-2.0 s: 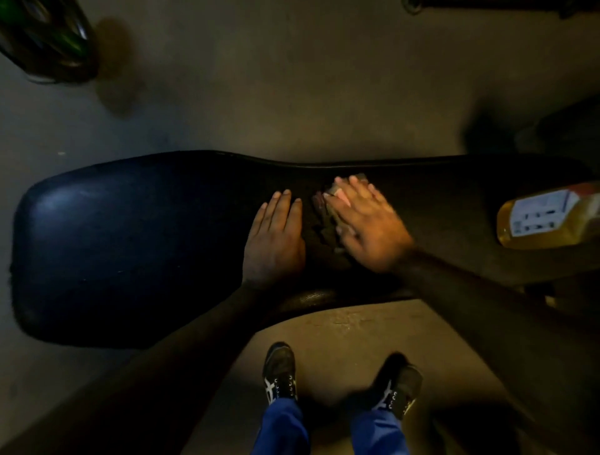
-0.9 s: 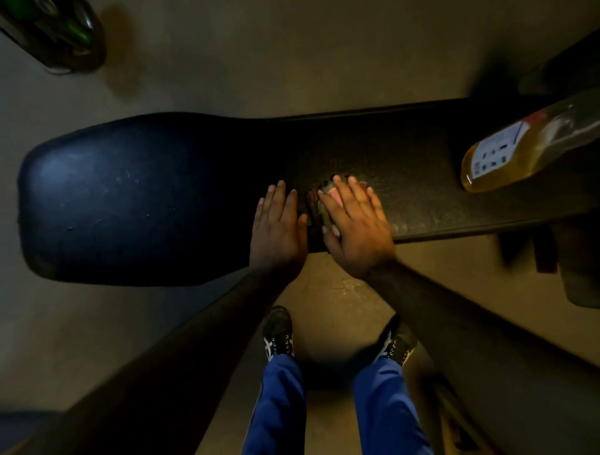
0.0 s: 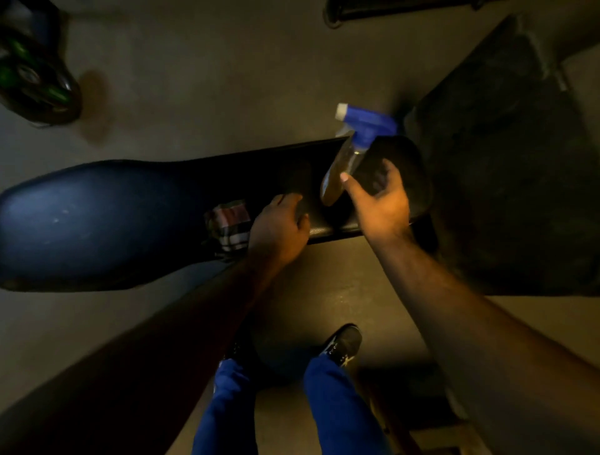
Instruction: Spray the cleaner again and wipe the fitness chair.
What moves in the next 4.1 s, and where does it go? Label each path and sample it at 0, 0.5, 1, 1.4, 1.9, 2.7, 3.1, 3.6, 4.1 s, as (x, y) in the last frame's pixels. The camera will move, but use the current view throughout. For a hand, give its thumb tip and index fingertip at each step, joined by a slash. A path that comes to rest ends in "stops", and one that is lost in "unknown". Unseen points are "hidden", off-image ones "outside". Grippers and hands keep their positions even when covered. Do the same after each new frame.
spray bottle with blue trigger head: (349, 158) (337, 157) (317, 178) (309, 223) (334, 230) (408, 221) (425, 234) (429, 280) (380, 284)
left hand: (305, 211)/(298, 191) (291, 182)/(286, 163) (262, 179)/(246, 168) (265, 184)/(243, 165) (293, 192)/(273, 166) (376, 194)/(358, 170) (383, 192)/(360, 170) (381, 192)/(361, 168) (330, 210)/(321, 185)
right hand: (343, 175)/(381, 161) (323, 135)/(341, 130) (274, 129)/(281, 130) (263, 172)/(268, 168) (299, 173)/(305, 173) (392, 156)/(401, 163) (416, 172)/(422, 178) (416, 221)/(425, 226) (367, 230)/(372, 235)

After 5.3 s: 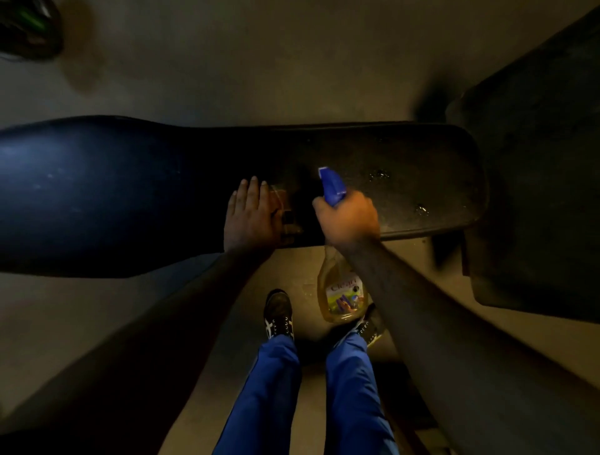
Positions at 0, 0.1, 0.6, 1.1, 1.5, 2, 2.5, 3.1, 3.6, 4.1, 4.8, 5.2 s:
plaid cloth: (280, 214) (282, 213) (255, 226) (241, 218) (241, 218) (241, 218) (258, 212) (305, 178) (312, 170) (301, 146) (304, 157) (342, 155)
spray bottle with blue trigger head: (339, 261) (338, 259) (293, 213) (185, 150) (184, 150) (192, 143) stops
left hand: (281, 210)/(261, 181) (280, 208)/(261, 180) (262, 217)/(270, 204) (203, 186)/(200, 147) (201, 174)/(193, 146) (204, 197)/(186, 175) (220, 233)/(221, 217) (250, 245)/(243, 217) (273, 227)/(259, 198) (277, 208)/(261, 181) (282, 181)/(268, 161) (302, 183)/(279, 158)
right hand: (315, 199)/(322, 207) (309, 188)/(318, 199) (253, 168)/(250, 162) (148, 146)/(113, 116) (162, 153)/(141, 106) (237, 187)/(239, 138) (243, 232)/(246, 200) (296, 191)/(307, 161) (304, 184)/(305, 155) (289, 157)/(296, 132) (299, 177)/(298, 151) (338, 173)/(336, 146)

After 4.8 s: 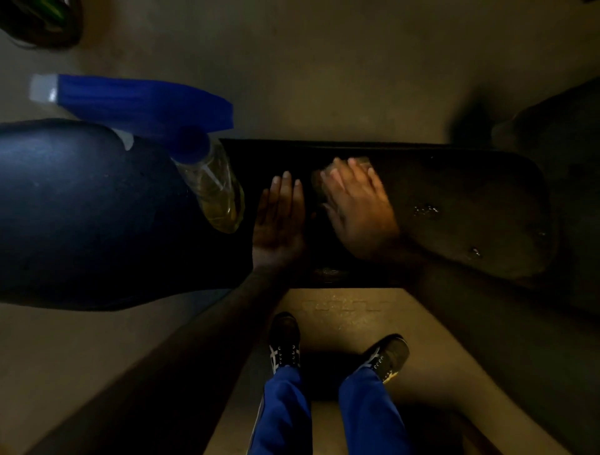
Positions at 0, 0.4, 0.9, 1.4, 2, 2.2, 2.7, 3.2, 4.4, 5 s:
plaid cloth: (337, 183) (384, 184) (390, 186) (438, 160) (384, 194) (351, 226) (421, 233) (401, 260) (445, 176) (485, 178)
left hand: (308, 209)/(292, 184) (331, 212)/(306, 181) (349, 200)/(334, 168) (345, 196)/(337, 171) (315, 213)/(308, 186) (307, 209)/(305, 186) (361, 229)/(353, 194) (382, 197)/(366, 169) (400, 195)/(387, 166) (428, 203)/(415, 174)
right hand: (328, 206)/(328, 173) (375, 203)/(375, 170) (378, 198)/(391, 165) (423, 167)/(440, 142) (376, 214)/(378, 179) (333, 258)/(334, 221) (405, 232)/(422, 207) (386, 282)/(387, 251) (422, 197)/(426, 167) (462, 191)/(470, 162)

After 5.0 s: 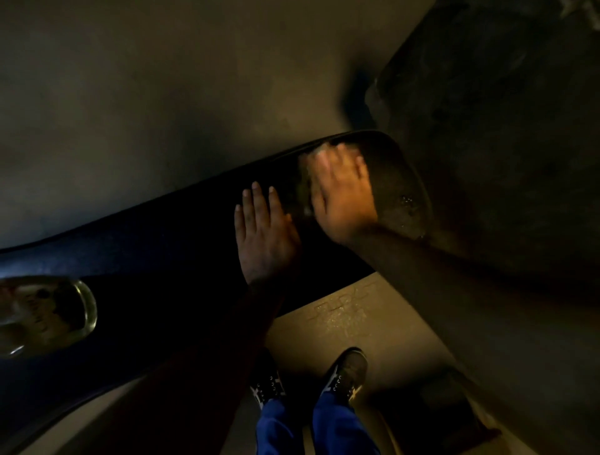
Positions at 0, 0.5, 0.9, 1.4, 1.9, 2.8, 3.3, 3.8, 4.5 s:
plaid cloth: (323, 174) (366, 203) (379, 201) (382, 152) (377, 158) (353, 225) (313, 162) (325, 154) (317, 242)
left hand: (286, 217)/(266, 191) (289, 217)/(271, 193) (320, 192)/(306, 165) (320, 192)/(304, 166) (322, 192)/(306, 165) (290, 202)/(266, 176) (293, 204)/(266, 176) (276, 204)/(252, 181) (243, 250)/(219, 215)
right hand: (314, 191)/(316, 157) (364, 222)/(359, 187) (371, 220)/(374, 185) (374, 166)/(382, 133) (380, 177)/(372, 144) (359, 258)/(343, 221) (306, 183)/(302, 149) (322, 170)/(326, 136) (306, 271)/(319, 228)

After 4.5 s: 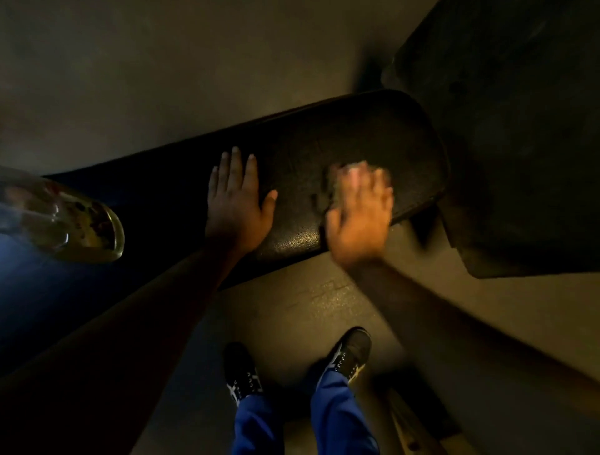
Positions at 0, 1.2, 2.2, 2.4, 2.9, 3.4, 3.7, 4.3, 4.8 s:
plaid cloth: (343, 188) (230, 137) (224, 198) (210, 173) (165, 179) (134, 188) (88, 195) (119, 268) (137, 271)
spray bottle with blue trigger head: (52, 218) (52, 218) (52, 218) (52, 218) (52, 218) (45, 178) outside outside (13, 220)
left hand: (271, 191)/(248, 158) (201, 206)/(186, 182) (176, 266)/(159, 237) (173, 266)/(159, 237) (114, 266)/(106, 289) (57, 229)/(25, 213) outside outside (8, 290)/outside
right hand: (332, 214)/(345, 176) (226, 142)/(227, 119) (214, 214)/(218, 176) (203, 185)/(211, 151) (162, 192)/(160, 154) (134, 209)/(124, 175) (92, 213)/(82, 181) (120, 303)/(107, 258) (128, 314)/(125, 258)

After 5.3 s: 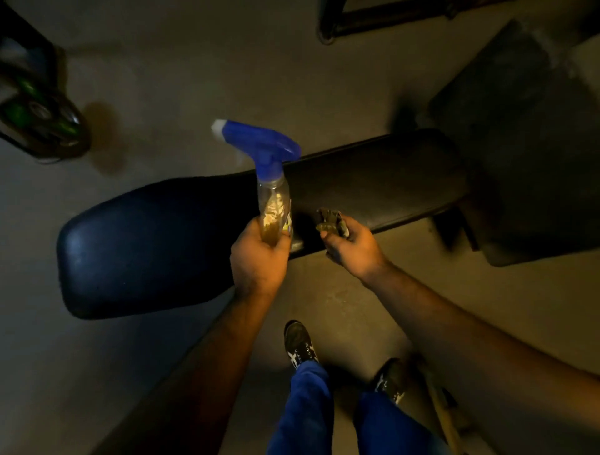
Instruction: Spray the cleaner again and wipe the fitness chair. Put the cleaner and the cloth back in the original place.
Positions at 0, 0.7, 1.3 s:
plaid cloth: (332, 225) outside outside
spray bottle with blue trigger head: (273, 192) outside outside
left hand: (288, 232)/(273, 218) outside outside
right hand: (322, 232)/(323, 218) outside outside

